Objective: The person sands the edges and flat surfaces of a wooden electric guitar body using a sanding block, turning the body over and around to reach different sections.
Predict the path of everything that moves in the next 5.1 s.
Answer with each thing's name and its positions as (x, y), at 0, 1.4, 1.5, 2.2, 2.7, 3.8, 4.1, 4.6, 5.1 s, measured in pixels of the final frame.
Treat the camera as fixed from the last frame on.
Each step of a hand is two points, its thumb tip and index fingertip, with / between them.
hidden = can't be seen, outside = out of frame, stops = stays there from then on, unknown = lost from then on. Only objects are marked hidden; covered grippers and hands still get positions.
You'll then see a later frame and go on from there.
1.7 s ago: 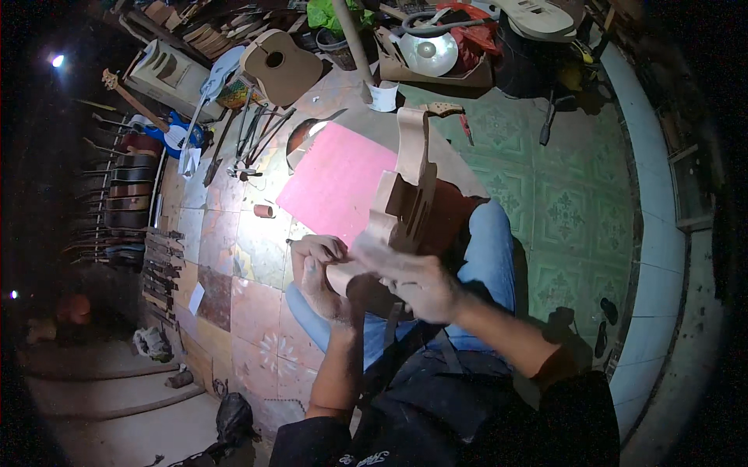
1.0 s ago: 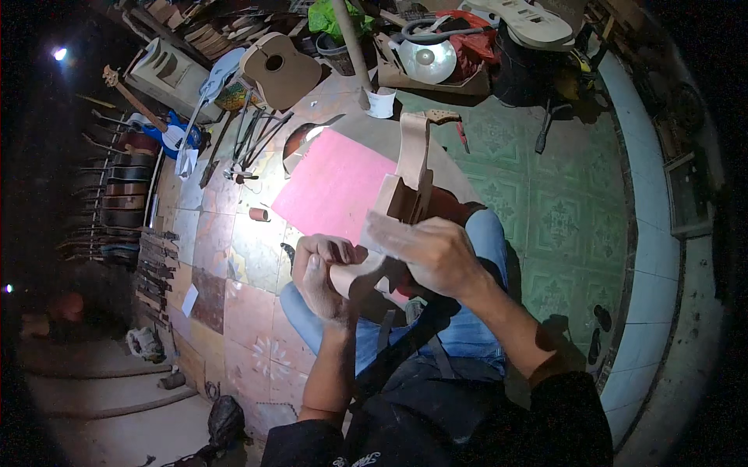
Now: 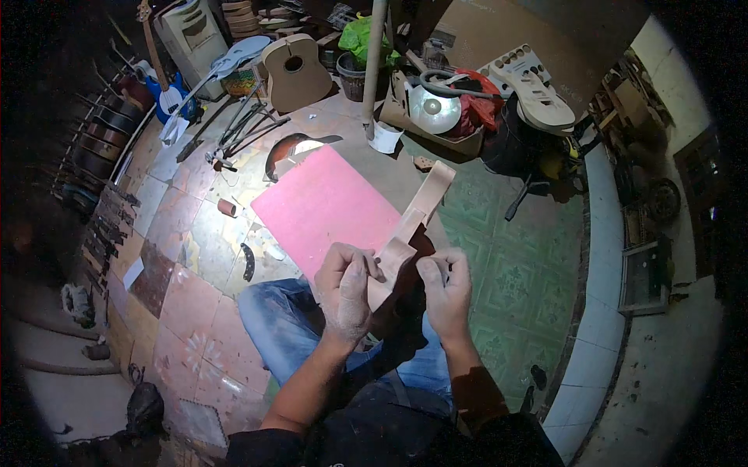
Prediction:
unfinished wooden electric guitar body: (403, 243) (419, 243) (423, 241) (407, 239) (399, 239) (403, 237) (399, 237) (398, 239) (398, 246)
small worn sandpaper piece: (441, 269) (418, 268) (432, 269) (482, 251) (462, 232) (426, 195) (419, 201) (421, 202) (413, 216)
left hand: (356, 259)/(364, 265) (385, 270)/(387, 281) (386, 269)/(390, 280) (354, 261)/(359, 268) (322, 259)/(329, 264) (328, 252)/(336, 260) (320, 252)/(327, 258) (317, 260)/(323, 266) (312, 271)/(321, 274)
right hand: (423, 264)/(433, 262) (403, 274)/(421, 276) (414, 260)/(431, 269) (451, 237)/(466, 237) (453, 218)/(465, 213) (415, 197)/(428, 202) (409, 199)/(425, 202) (408, 198)/(425, 204) (402, 209)/(408, 222)

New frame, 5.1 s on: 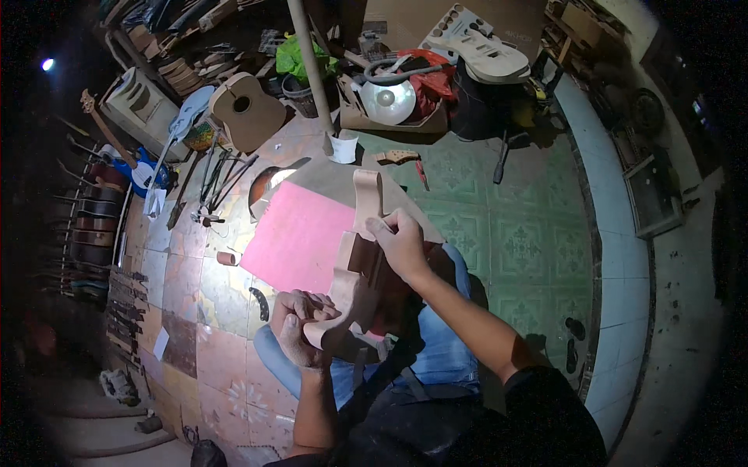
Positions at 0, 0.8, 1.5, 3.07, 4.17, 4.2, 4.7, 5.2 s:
unfinished wooden electric guitar body: (362, 266) (355, 266) (346, 267) (340, 267) (330, 273) (328, 273) (329, 263) (331, 265)
small worn sandpaper piece: (380, 225) (374, 221) (371, 217) (370, 223) (356, 248) (356, 250) (345, 286) (343, 301)
left hand: (286, 314)/(301, 312) (279, 317)/(293, 315) (273, 312)/(290, 311) (263, 309)/(281, 308) (246, 301)/(263, 303) (246, 302)/(263, 303) (263, 304)/(285, 306) (270, 309)/(291, 309)
right hand: (366, 222)/(377, 232) (362, 218)/(377, 223) (360, 216)/(375, 222) (356, 219)/(369, 224) (354, 263)/(344, 242) (355, 261)/(351, 249) (331, 280)/(343, 277) (334, 289)/(351, 294)

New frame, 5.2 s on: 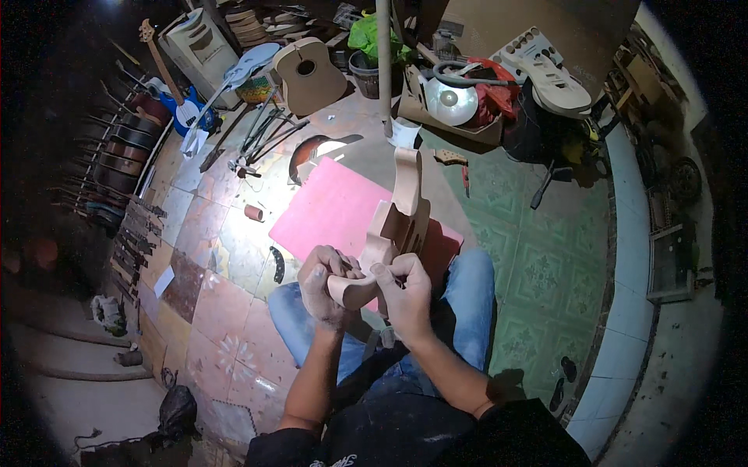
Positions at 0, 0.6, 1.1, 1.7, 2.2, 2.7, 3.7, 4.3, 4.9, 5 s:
unfinished wooden electric guitar body: (392, 233) (398, 234) (398, 235) (398, 229) (397, 230) (382, 207) (380, 221) (372, 226) stops
small worn sandpaper piece: (386, 274) (400, 267) (400, 265) (420, 248) hidden hidden hidden hidden hidden hidden
white ridged sanding block: hidden hidden hidden hidden hidden hidden (437, 306) (406, 312) (376, 311) (369, 316)
reddish-brown sandpaper sheet: hidden hidden hidden hidden hidden (375, 300) (375, 300) (375, 300) (380, 281) (367, 285)
left hand: (318, 262)/(337, 268) (323, 267)/(347, 274) (327, 271)/(350, 276) (331, 250)/(350, 260) (365, 249)/(351, 229) (424, 264)/(422, 236) (416, 291)/(424, 286) (406, 306)/(412, 308) (353, 296)/(363, 288) (349, 296)/(354, 288)
right hand: (380, 261)/(395, 269) (392, 262)/(400, 275) (395, 258)/(407, 270) (421, 235)/(435, 245) (429, 270)/(427, 268) (411, 287)/(420, 273) (445, 300)/(453, 291) (428, 291)/(417, 288) (376, 293)/(378, 279) (368, 293)/(369, 281)

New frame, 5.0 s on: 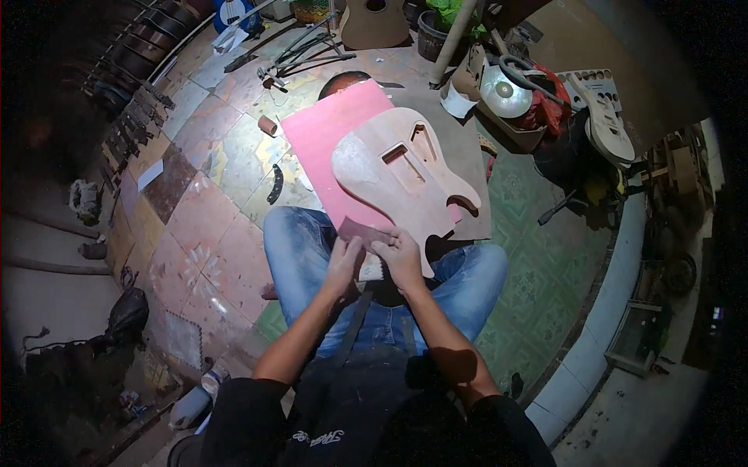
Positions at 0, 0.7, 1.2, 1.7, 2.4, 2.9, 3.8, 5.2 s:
unfinished wooden electric guitar body: (397, 175) (397, 175) (397, 175) (397, 175) (397, 175) (397, 179) (405, 192) (406, 182)
small worn sandpaper piece: hidden (425, 166) (458, 136) stops
white ridged sanding block: (370, 266) (334, 252) (389, 256) (410, 278) (419, 286) (483, 204) (466, 235) (481, 175)
reddish-brown sandpaper sheet: (362, 233) (310, 232) (357, 236) (402, 244) (404, 253) (475, 195) hidden (492, 181)
pink foam mat: (335, 158) (335, 158) (335, 158) (335, 158) (335, 158) (335, 158) (384, 145) (387, 132)
left hand: (357, 239)/(364, 232) (319, 228)/(323, 220) (368, 235)/(372, 232) (396, 256)/(388, 234) (400, 281)/(394, 251) (394, 215)/(360, 206) (356, 175)/(333, 167) (346, 156)/(332, 157)
right hand: (378, 242)/(382, 230) (439, 177)/(437, 183) (402, 231)/(395, 227) (407, 262)/(403, 251) (431, 267)/(413, 262) (478, 193)/(479, 189) (466, 219)/(461, 217) (493, 157)/(490, 153)

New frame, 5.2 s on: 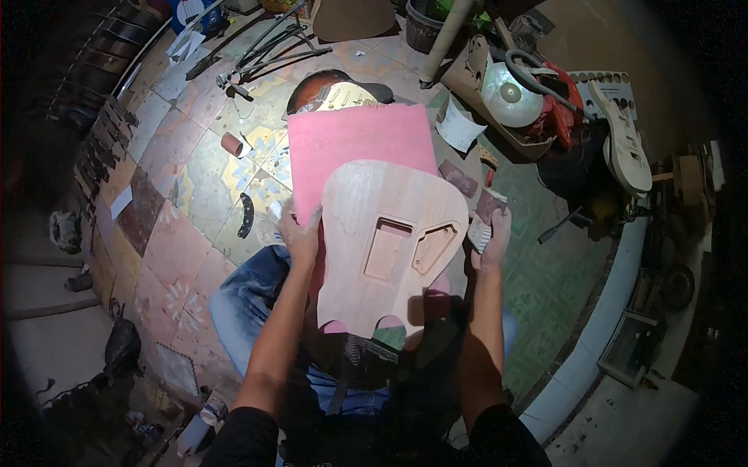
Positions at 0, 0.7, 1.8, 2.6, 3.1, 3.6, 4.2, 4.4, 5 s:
white ridged sanding block: (480, 231) (456, 215) (434, 280) (451, 260) (474, 257) (457, 317) (436, 329) (436, 328) (460, 250)
reddish-brown sandpaper sheet: (490, 205) (464, 186) hidden hidden hidden hidden hidden hidden hidden
pink foam mat: (360, 175) (367, 165) (407, 178) stops
left hand: (311, 206)/(296, 204) (320, 205)/(297, 213) (398, 230)/(370, 191) (392, 232)/(372, 194) (388, 235)/(371, 206) (434, 331)/(436, 304) (422, 340)/(430, 305) (415, 339)/(433, 308) (389, 248)/(370, 213)
right hand: (498, 210)/(494, 200) (473, 189)/(470, 180) (422, 277)/(428, 264) (439, 283)/(443, 286) (461, 280)/(466, 276) (436, 335)/(462, 310) (425, 351)/(455, 327) (424, 348)/(451, 322) (447, 256)/(462, 246)

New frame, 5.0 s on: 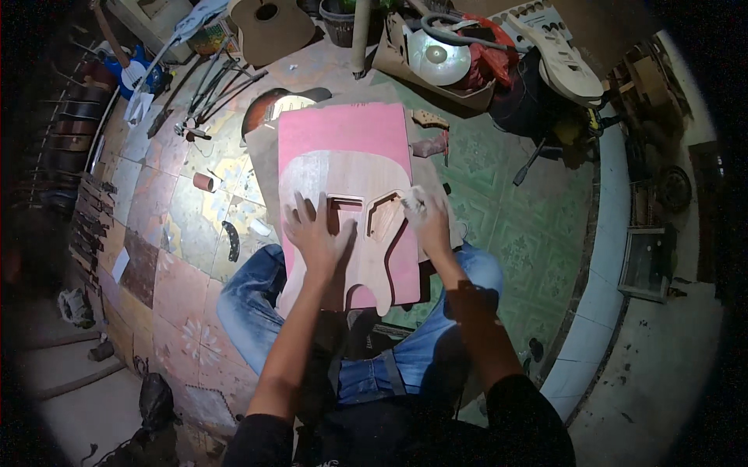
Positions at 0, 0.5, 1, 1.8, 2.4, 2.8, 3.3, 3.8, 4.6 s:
white ridged sanding block: (414, 203) (397, 245) (382, 275) (396, 271) (384, 251) (383, 261) (378, 311) (400, 252) (421, 193)
left hand: (347, 222)/(321, 196) (339, 207)/(308, 181) (339, 207)/(309, 181) unknown
right hand: (403, 213)/(414, 199) (391, 254)/(391, 239) (384, 262)/(388, 246) (402, 252)/(405, 252) (376, 286)/(374, 272) (377, 280)/(381, 271) (384, 287)/(386, 282) (401, 274)/(407, 273) (414, 244)/(420, 231)

